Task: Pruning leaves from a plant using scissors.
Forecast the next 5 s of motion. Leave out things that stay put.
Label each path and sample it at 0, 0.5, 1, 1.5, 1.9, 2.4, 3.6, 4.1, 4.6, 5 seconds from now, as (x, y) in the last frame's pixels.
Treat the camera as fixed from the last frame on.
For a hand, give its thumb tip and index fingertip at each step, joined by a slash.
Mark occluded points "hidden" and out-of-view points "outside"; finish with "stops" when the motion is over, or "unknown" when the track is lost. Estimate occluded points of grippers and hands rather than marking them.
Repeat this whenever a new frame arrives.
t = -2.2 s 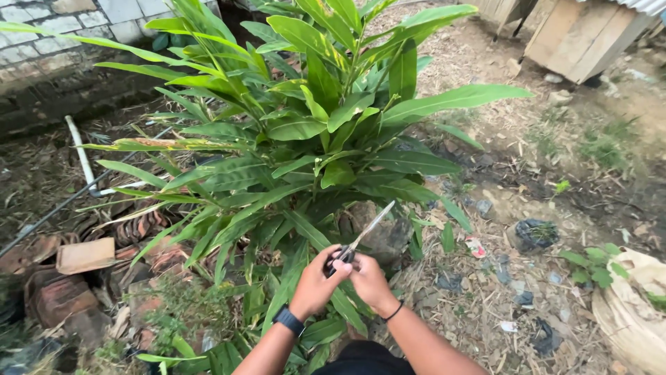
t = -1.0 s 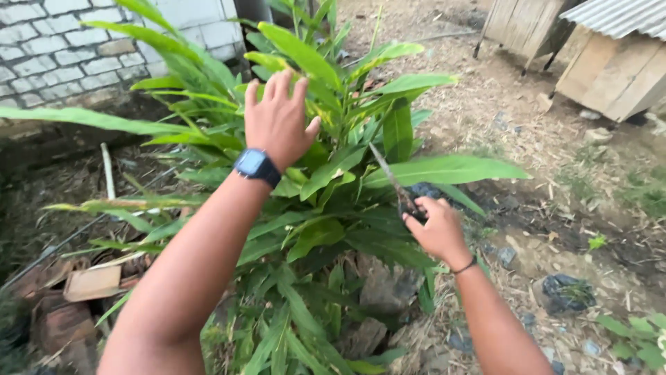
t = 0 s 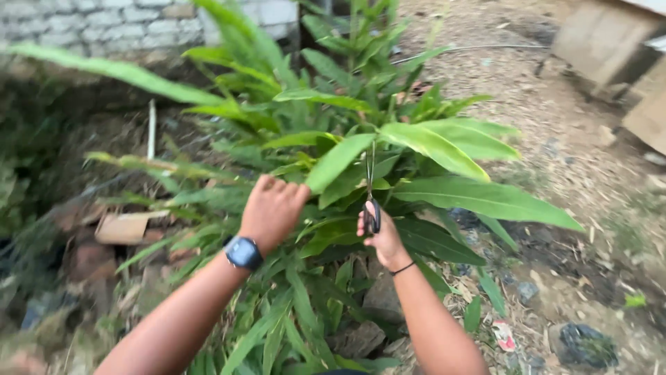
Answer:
black-handled scissors: (370, 195) (361, 192) (359, 222) (366, 215) (354, 226) (350, 224) (360, 217) (352, 241) (368, 237) (373, 243)
long green leaf: (338, 161) (322, 211) (318, 219) (320, 217) (323, 223) (315, 203) (309, 229) (309, 232) (309, 231) hidden
left hand: (293, 200)/(298, 194) (277, 267)/(282, 261) (281, 282)/(285, 279) (282, 274)/(280, 277) (292, 287)/(297, 279) (281, 260)/(274, 263) (281, 288)/(274, 290) (274, 285)/(270, 280) (299, 242)/(287, 207) (309, 145)/(302, 111)
right hand: (369, 207)/(360, 215) (354, 206)/(357, 205) (355, 235)/(358, 244) (357, 228)/(361, 239) (349, 238)/(354, 251) (346, 241)/(352, 250) (351, 219)/(356, 215) (346, 251)/(349, 264) (360, 251)/(359, 260) (367, 255)/(367, 263)

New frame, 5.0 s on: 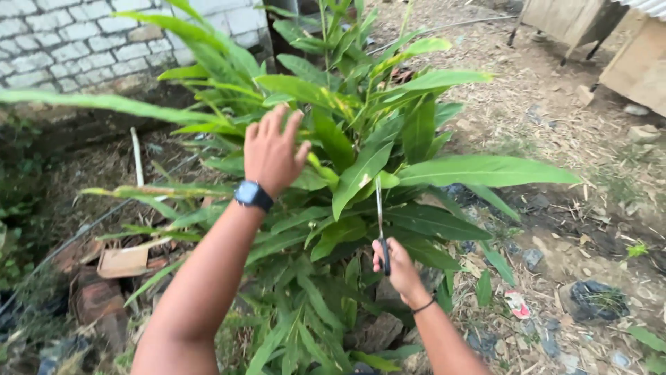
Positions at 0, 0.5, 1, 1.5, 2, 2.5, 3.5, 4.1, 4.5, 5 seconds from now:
black-handled scissors: (381, 231) (368, 224) (345, 194) (355, 219) (367, 238) (371, 274) (334, 348) outside outside outside
yellow-spotted green leaf: (304, 92) (312, 95) (293, 184) (313, 224) (313, 246) (322, 273) (266, 371) hidden hidden hidden
left hand: (308, 144)/(297, 112) (271, 120)/(266, 110) (280, 215)/(279, 216) (282, 267)/(282, 265) (290, 298)/(288, 296) (309, 334)/(313, 327) outside outside outside outside
right hand: (376, 244)/(377, 252) (366, 238)/(370, 247) (345, 202)/(348, 219) (345, 215)/(348, 213) (364, 250)/(365, 262) (368, 287)/(368, 297) (333, 367)/(337, 374) outside outside outside

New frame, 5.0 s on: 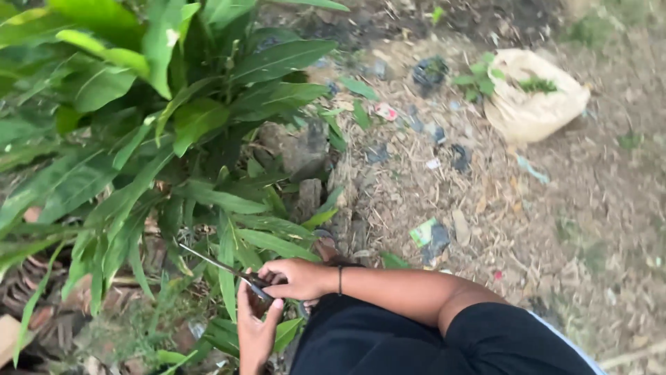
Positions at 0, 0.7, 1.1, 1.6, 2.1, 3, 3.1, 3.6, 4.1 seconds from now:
black-handled scissors: (239, 275) (307, 236) (369, 170) (415, 76) (384, 27) outside outside outside outside
left hand: (281, 299)/(253, 272) (342, 266)/(313, 238) (397, 189)/(366, 169) (452, 91)/(420, 78) (413, 36)/(388, 24) outside outside outside outside
right hand: (269, 292)/(262, 281) (325, 264)/(323, 260) (381, 190)/(372, 189) (414, 102)/(405, 109) (387, 51)/(380, 56) outside outside (279, 3)/(277, 8) outside

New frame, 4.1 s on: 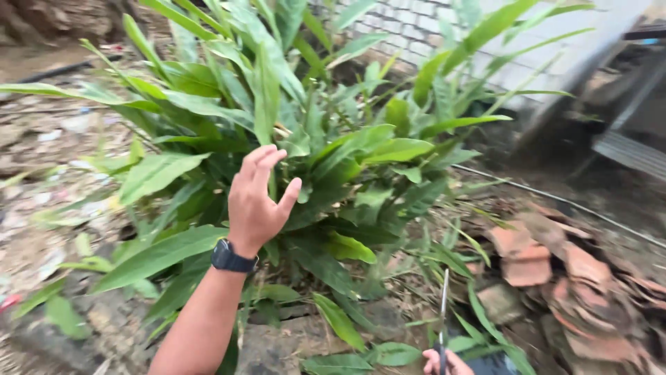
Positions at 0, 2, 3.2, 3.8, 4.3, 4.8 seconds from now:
black-handled scissors: (442, 330) (305, 84) (355, 85) (306, 78) (314, 91) (349, 94)
leafy stalk with long leaves: hidden outside (213, 37) (239, 47) hidden hidden
left hand: (298, 183)/(281, 155) (307, 173)/(300, 146) (213, 34)/(213, 37) (265, 40)/(259, 48) unknown
right hand: (431, 358)/(426, 351) (316, 92)/(316, 86) (364, 106)/(379, 84) (322, 102)/(332, 69) (334, 109)/(348, 93) (361, 117)/(376, 88)

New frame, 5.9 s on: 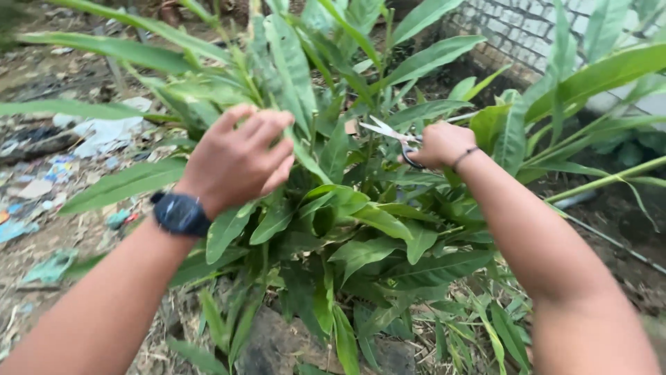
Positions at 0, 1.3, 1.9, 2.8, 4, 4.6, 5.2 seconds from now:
black-handled scissors: (404, 141) (390, 115) (414, 157) (377, 139) (385, 138) (416, 151) (402, 151)
leafy green shoot: (385, 57) (385, 57) (361, 97) (360, 101) (373, 97) (315, 179) hidden
left hand: (290, 158)/(279, 138) (293, 137)/(292, 104) (356, 98)/(345, 98) (346, 104)/(337, 108) (368, 108)/(354, 109) (309, 174)/(304, 156) (266, 112)/(255, 91)
right hand: (399, 162)/(434, 153) (404, 131)/(416, 120) (429, 179)/(444, 159) (392, 155)/(406, 144) (403, 154)/(416, 146) (422, 172)/(447, 160) (410, 172)/(437, 156)

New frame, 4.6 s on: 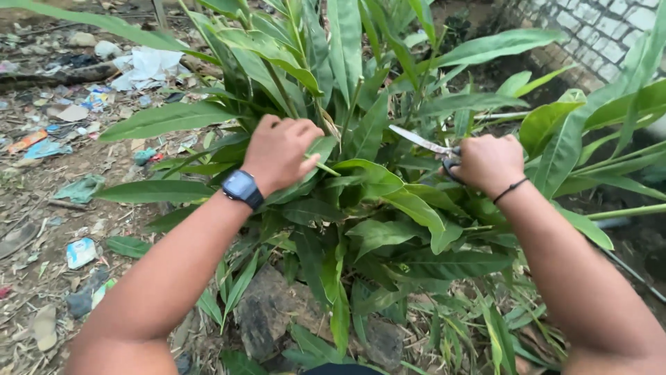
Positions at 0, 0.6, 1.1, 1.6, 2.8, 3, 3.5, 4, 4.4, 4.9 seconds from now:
black-handled scissors: (438, 150) (423, 147) (428, 166) (430, 175) (305, 140) (308, 141) (315, 140) (318, 179) (339, 225) (319, 334)
cut green stalk with leaves: hidden hidden hidden (286, 69) (253, 106) (254, 109) (265, 117) (275, 135) (227, 224) (263, 284)
left hand: (319, 154)/(317, 134) (285, 82)/(277, 58) (277, 98)/(281, 85) (220, 78)/(225, 72) (248, 117)/(242, 116) (252, 115)/(243, 117) (272, 124)/(260, 126) (252, 137)/(249, 143) (236, 217)/(230, 211) (257, 298)/(254, 292)
right hand: (440, 174)/(469, 165) (425, 171)/(458, 160) (433, 188)/(459, 179) (430, 201)/(461, 193) (326, 154)/(333, 125) (335, 155)/(341, 139) (335, 162)/(344, 128) (343, 182)/(346, 182) (339, 246)/(364, 244) (311, 346)/(324, 347)

